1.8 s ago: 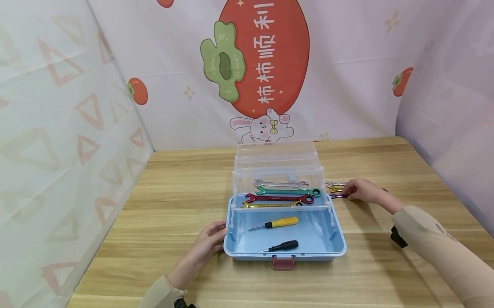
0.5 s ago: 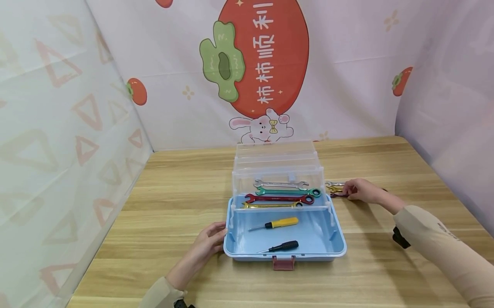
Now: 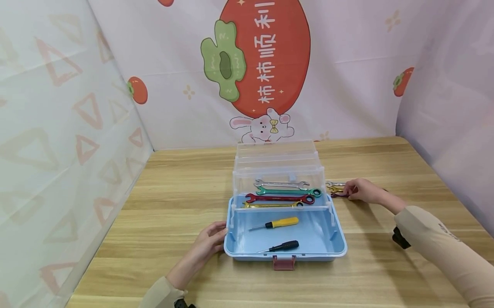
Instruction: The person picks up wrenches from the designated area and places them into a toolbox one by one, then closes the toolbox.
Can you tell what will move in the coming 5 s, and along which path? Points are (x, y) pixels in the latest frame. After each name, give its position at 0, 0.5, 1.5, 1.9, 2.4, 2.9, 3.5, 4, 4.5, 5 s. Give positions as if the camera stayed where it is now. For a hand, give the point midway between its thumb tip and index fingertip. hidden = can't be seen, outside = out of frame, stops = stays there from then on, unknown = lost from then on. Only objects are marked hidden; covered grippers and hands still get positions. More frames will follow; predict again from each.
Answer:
purple wrench: (344, 195) (346, 187) (349, 160) (345, 154) (338, 149) (320, 151) (297, 154) (283, 161) (277, 167) (276, 171)
right hand: (349, 197) (350, 190) (352, 162) (345, 154) (333, 149) (312, 150) (287, 154) (274, 163) (267, 169) (266, 170)

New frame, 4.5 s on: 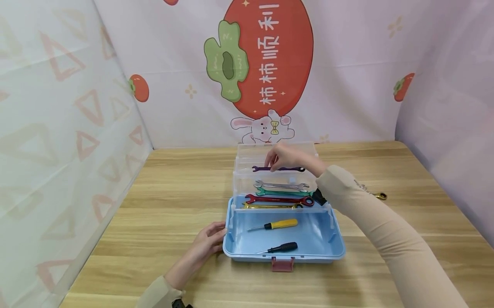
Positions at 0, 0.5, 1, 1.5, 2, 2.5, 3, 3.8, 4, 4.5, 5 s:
right hand: (268, 170) (267, 172) (268, 172) (268, 172) (271, 167) (282, 164) (299, 161) (329, 161) (337, 164) (346, 178) (352, 191)

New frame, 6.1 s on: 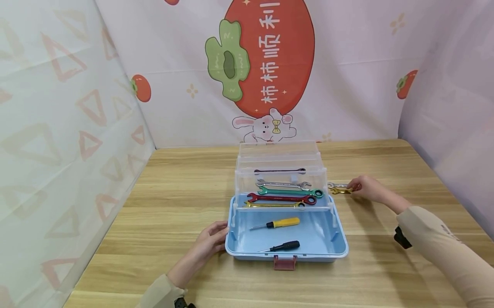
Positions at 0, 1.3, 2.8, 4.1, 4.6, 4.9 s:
gold ratcheting wrench: (347, 192) (348, 192) (345, 188) (343, 166) (340, 153) (337, 150)
right hand: (351, 193) (351, 193) (352, 194) (349, 168) (344, 155) (338, 151)

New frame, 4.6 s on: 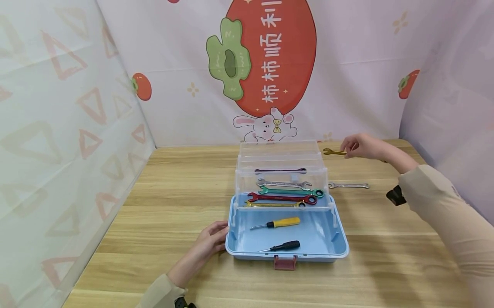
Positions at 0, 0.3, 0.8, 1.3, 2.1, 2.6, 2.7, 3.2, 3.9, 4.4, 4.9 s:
gold ratcheting wrench: (343, 153) (338, 150) (324, 147) (310, 148) (291, 152) (284, 156) (284, 157) (285, 162) stops
right hand: (345, 155) (339, 151) (323, 148) (309, 149) (288, 154) (281, 158) (281, 159) (280, 164) stops

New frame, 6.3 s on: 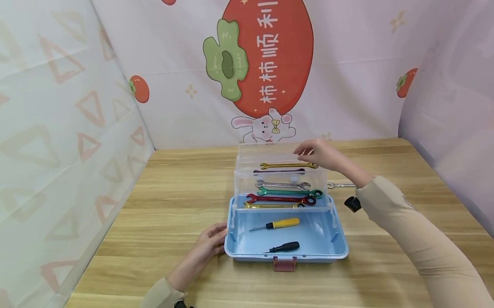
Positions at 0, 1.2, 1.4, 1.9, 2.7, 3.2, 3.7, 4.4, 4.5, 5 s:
right hand: (297, 157) (341, 162) (344, 167) (348, 176) (347, 184) (346, 185) (346, 185) (348, 186) (347, 186) (348, 181)

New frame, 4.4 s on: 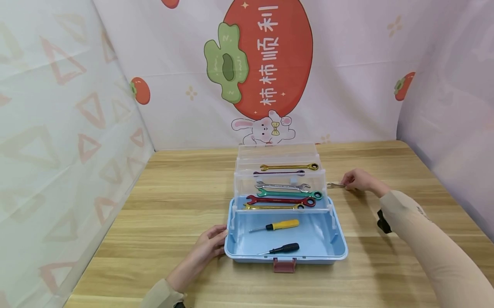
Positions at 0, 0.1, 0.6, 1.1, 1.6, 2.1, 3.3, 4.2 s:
small silver wrench: (341, 186) (341, 186) (342, 179) (345, 166) (343, 154) (334, 147) (298, 147) (281, 154)
right hand: (347, 188) (346, 187) (347, 182) (349, 168) (349, 156) (338, 148) (300, 147) (283, 153)

